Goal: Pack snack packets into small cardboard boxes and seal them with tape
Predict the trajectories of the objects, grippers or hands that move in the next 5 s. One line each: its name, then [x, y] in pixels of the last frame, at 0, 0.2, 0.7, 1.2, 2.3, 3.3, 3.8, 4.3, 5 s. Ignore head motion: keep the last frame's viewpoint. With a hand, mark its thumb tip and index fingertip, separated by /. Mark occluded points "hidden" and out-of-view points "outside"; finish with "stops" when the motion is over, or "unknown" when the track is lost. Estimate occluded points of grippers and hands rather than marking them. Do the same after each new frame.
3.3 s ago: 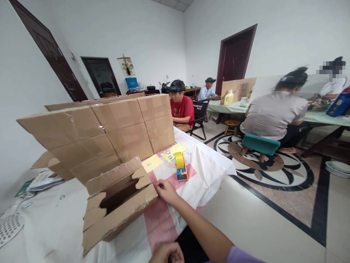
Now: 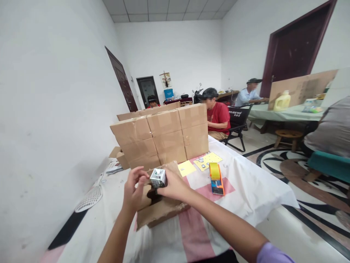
small brown cardboard box: [162, 203] [164, 201] [162, 205] [170, 195] [170, 194] [172, 197] [174, 199] [173, 195] [164, 198]
green and white snack carton: [159, 178] [162, 181] [165, 188] [175, 162] [167, 174] [161, 203] hidden hidden [170, 201]
left hand: [148, 176]/[145, 168] [154, 183]/[157, 179] [135, 195]/[142, 197] [146, 197]/[144, 202] [180, 205]/[181, 190] [173, 226]/[175, 208] [172, 226]/[175, 209] [172, 221]/[176, 206] [165, 224]/[168, 209]
right hand: [158, 191]/[158, 177] [165, 192]/[163, 181] [173, 192]/[168, 185] [180, 169]/[178, 160] [167, 174]/[169, 160] [166, 200]/[160, 200] [167, 195]/[159, 194] unknown

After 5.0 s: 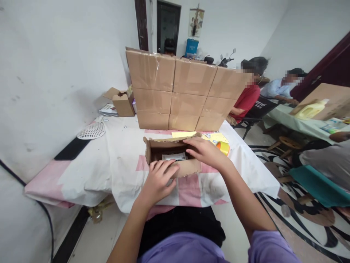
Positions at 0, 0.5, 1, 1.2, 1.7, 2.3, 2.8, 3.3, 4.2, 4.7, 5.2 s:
orange and blue tape dispenser with yellow roll: [223, 148] [223, 148] [223, 148] [223, 148] [223, 148] [223, 148] [226, 155] [221, 159] [233, 219] [225, 189] [235, 183]
left hand: [174, 177]/[179, 167] [173, 180]/[178, 167] [174, 153]/[172, 144] [174, 153]/[173, 145] [157, 178]/[157, 157] [155, 155]/[153, 143] [177, 163]/[178, 154] [201, 179]/[202, 176] [230, 219]/[222, 176] [216, 197]/[214, 195] [227, 206]/[219, 211]
right hand: [187, 149]/[181, 142] [198, 148]/[193, 142] [197, 150]/[194, 142] [197, 154]/[197, 140] [199, 152]/[197, 141] [198, 151]/[199, 137] [224, 158]/[231, 150] [221, 156]/[219, 155] [251, 224]/[222, 204] [242, 191]/[222, 184] [256, 181]/[231, 172]

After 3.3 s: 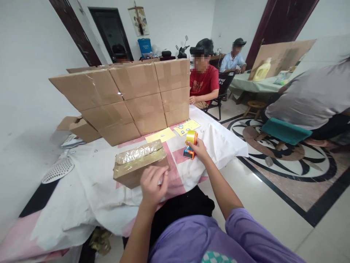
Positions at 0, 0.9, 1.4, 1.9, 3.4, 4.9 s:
orange and blue tape dispenser with yellow roll: [191, 144] [190, 191] [187, 169] [192, 160] [198, 170] [196, 138]
strip of clear tape: hidden hidden hidden [186, 187] [189, 199] [140, 207]
left hand: [165, 171]/[168, 167] [187, 194]/[180, 161] [182, 180]/[184, 179] [187, 184]/[188, 190] [190, 189]/[187, 197] [141, 200]/[142, 194]
right hand: [187, 142]/[187, 141] [197, 191]/[182, 185] [195, 166]/[184, 167] [205, 153]/[190, 153] [212, 157]/[199, 158] [200, 130]/[196, 130]

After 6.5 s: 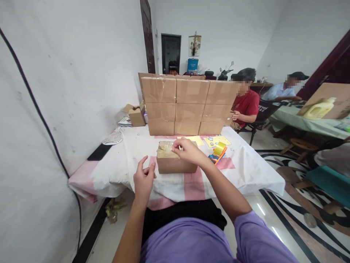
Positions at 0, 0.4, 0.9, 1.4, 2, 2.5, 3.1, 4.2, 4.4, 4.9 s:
small blue and white sticker label: hidden hidden hidden hidden [217, 142] [220, 134] [202, 132] [206, 160] [206, 163] [204, 166]
left hand: [156, 163]/[149, 157] [161, 161]/[161, 154] [161, 163]/[160, 156] [151, 158]/[148, 152] [150, 157]/[148, 154] [154, 140]/[155, 140] [202, 131]/[200, 132] [201, 160]/[203, 159] [203, 161]/[203, 165] [203, 165]/[203, 169]
right hand: [172, 150]/[173, 154] [166, 147]/[167, 150] [171, 141]/[174, 134] [221, 137]/[221, 138] [217, 142]/[216, 142] [217, 134]/[220, 135] [207, 134]/[206, 134] [208, 158]/[206, 158] [208, 161]/[208, 161] [207, 167]/[205, 167]

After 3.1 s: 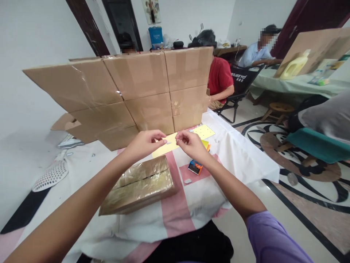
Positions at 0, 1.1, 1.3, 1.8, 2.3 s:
small blue and white sticker label: [168, 141] [178, 198] [177, 210] [172, 226] hidden
left hand: [167, 141]/[167, 141] [171, 198]/[174, 194] [172, 206]/[174, 211] [169, 226]/[172, 229] unknown
right hand: [177, 141]/[176, 141] [180, 196]/[178, 192] [179, 210]/[180, 204] [176, 230]/[173, 230] [190, 196]/[189, 195]

